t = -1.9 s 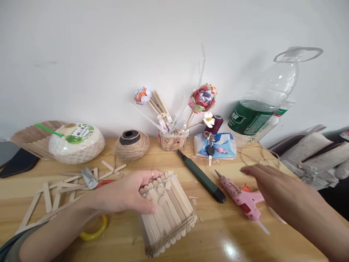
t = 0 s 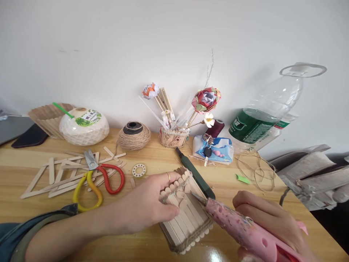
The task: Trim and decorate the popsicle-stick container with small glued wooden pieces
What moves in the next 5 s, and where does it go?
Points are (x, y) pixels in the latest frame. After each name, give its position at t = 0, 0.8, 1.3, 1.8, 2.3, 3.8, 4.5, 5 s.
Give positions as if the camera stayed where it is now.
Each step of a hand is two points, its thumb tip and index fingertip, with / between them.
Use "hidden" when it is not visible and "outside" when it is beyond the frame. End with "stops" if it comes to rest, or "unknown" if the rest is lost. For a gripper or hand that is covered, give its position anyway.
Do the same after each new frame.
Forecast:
popsicle-stick container: (185, 211) (186, 211) (185, 210) (184, 209) (166, 182) (152, 163) (154, 165) (162, 181)
pink hot glue gun: (251, 234) (248, 232) (249, 234) (251, 234) (247, 196) (241, 191) stops
small wooden piece: hidden hidden hidden hidden hidden (178, 202) (183, 195) (173, 171)
left hand: (179, 213)/(194, 192) (180, 214)/(192, 192) (180, 213)/(195, 189) (179, 210)/(193, 189) (165, 181)/(174, 156) (151, 160)/(161, 143) (152, 164)/(163, 147) (159, 180)/(175, 159)
right hand: (239, 259)/(238, 232) (237, 255)/(240, 235) (238, 260)/(242, 238) (240, 258)/(246, 238) (239, 195)/(241, 197) (187, 192)/(182, 197) (191, 195)/(189, 203) (176, 168)/(179, 173)

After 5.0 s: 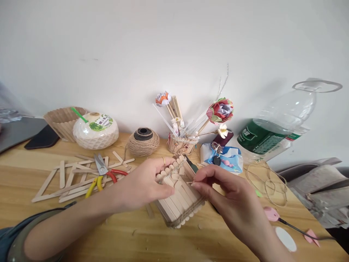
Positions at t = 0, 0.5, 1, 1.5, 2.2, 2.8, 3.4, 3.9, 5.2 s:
popsicle-stick container: (179, 193) (181, 195) (182, 195) (182, 196) (182, 198) (182, 197) (186, 196) (191, 184) (194, 187)
left hand: (177, 192)/(191, 170) (177, 196)/(192, 179) (177, 197)/(183, 185) (177, 198)/(182, 188) (177, 199)/(190, 183) (177, 197)/(189, 184) (178, 198)/(191, 181) (183, 199)/(189, 173) (195, 216)/(198, 217)
right hand: (194, 180)/(197, 186) (192, 178)/(193, 186) (195, 178)/(198, 183) (193, 180)/(196, 188) (193, 178)/(195, 186) (194, 179)/(196, 187) (203, 179)/(200, 160) (192, 192)/(193, 159) (194, 207)/(215, 168)

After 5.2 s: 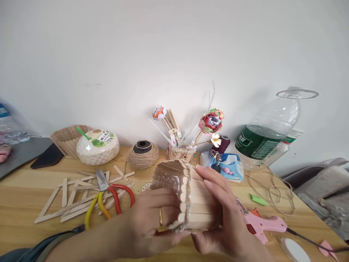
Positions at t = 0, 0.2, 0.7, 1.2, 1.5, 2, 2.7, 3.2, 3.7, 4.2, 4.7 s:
popsicle-stick container: (188, 198) (188, 206) (189, 213) (189, 213) (189, 212) (188, 196) (180, 211) (180, 209) (181, 206) (183, 205) (175, 196)
small wooden piece: hidden hidden hidden hidden hidden hidden (187, 195) (188, 196) (188, 196) (184, 189) (176, 179)
left hand: (189, 229)/(192, 229) (186, 240)/(185, 244) (187, 252)/(186, 250) (189, 249)/(185, 252) (188, 248)/(186, 249) (177, 214)/(184, 208) (177, 204)/(175, 206) (179, 199)/(171, 210) (180, 202)/(174, 211) (176, 192)/(176, 193) (172, 186)/(170, 186)
right hand: (191, 219)/(203, 179) (195, 229)/(220, 202) (209, 253)/(207, 212) (209, 258)/(199, 221) (199, 241)/(201, 211) (192, 201)/(193, 167) (193, 198)/(186, 190) (193, 198)/(188, 193) (192, 198)/(188, 193) (213, 185)/(203, 185) (221, 169)/(217, 165)

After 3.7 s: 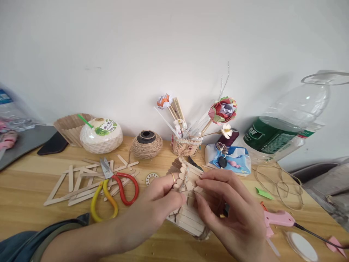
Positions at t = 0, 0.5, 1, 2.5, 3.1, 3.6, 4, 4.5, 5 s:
popsicle-stick container: (189, 198) (191, 197) (182, 187) (172, 174) (169, 170) (166, 165) (168, 166) (175, 175) (175, 175)
small wooden piece: (197, 188) (193, 181) (184, 170) (173, 158) (170, 154) (167, 150) (169, 152) (178, 161) (179, 162)
small wooden piece: hidden hidden hidden hidden (196, 208) (182, 193) (183, 192) (181, 170) (179, 169)
left hand: (188, 194)/(182, 203) (184, 184)/(183, 185) (179, 177)/(176, 177) (169, 169)/(173, 164) (169, 154)/(166, 161) (167, 149)/(172, 152) (166, 160)/(170, 156) (174, 178)/(179, 167) (173, 182)/(180, 170)
right hand: (201, 190)/(197, 186) (224, 178)/(214, 177) (233, 162)/(228, 157) (203, 210)/(202, 217) (194, 192)/(189, 196) (181, 196)/(183, 192) (188, 190)/(189, 195) (192, 173)/(187, 178) (188, 170)/(183, 172)

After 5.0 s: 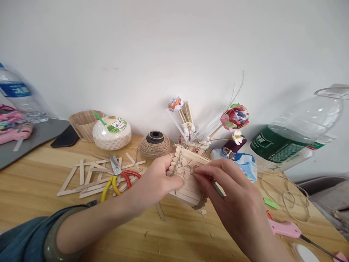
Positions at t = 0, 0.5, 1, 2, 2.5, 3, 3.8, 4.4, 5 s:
popsicle-stick container: (189, 177) (188, 180) (188, 181) (189, 181) (190, 182) (191, 183) (189, 181) (189, 180) (194, 196)
small wooden piece: (192, 164) (192, 166) (189, 165) (190, 167) (191, 169) (193, 171) (191, 170) (191, 170) (195, 174)
small wooden piece: (193, 172) (193, 173) (195, 174) (191, 176) (191, 177) (192, 179) (190, 178) (189, 178) (206, 171)
left hand: (186, 183)/(193, 173) (190, 169)/(190, 172) (189, 175)/(185, 174) (191, 179)/(191, 174) (193, 184)/(203, 176) (193, 186)/(212, 174) (190, 187)/(212, 171) (189, 189)/(211, 174) (190, 180)/(189, 182)
right hand: (201, 174)/(196, 175) (202, 174)/(198, 177) (205, 175)/(200, 174) (202, 176)/(196, 180) (202, 180)/(199, 183) (202, 184)/(198, 185) (201, 183)/(196, 186) (201, 184)/(196, 185) (211, 172)/(205, 171)

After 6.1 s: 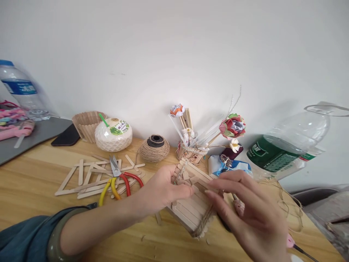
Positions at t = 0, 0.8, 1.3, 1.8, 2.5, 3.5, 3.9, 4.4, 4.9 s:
popsicle-stick container: (191, 198) (180, 213) (180, 218) (181, 207) (179, 195) (193, 213) stops
pink hot glue gun: (288, 240) (288, 240) (288, 240) (288, 240) (288, 240) (281, 250) (272, 245) (266, 240) (269, 238)
small wooden piece: (194, 180) (192, 195) (193, 201) (191, 192) (187, 179) (203, 196) stops
small wooden piece: (205, 190) (203, 212) (191, 210) (207, 218) (205, 218) hidden hidden hidden hidden
left hand: (199, 192)/(196, 185) (191, 173)/(193, 190) (194, 180)/(193, 195) (190, 174)/(190, 191) (184, 171)/(181, 176) (196, 186)/(191, 191) (201, 188)/(196, 193) (197, 186)/(194, 192) (197, 187)/(196, 193)
right hand: (210, 188)/(207, 185) (207, 213)/(206, 210) (195, 209)/(197, 214) (208, 215)/(213, 228) (271, 236)/(254, 215) (239, 241)/(250, 238) (241, 259)/(251, 254) (240, 251)/(249, 247) (241, 252)/(255, 245)

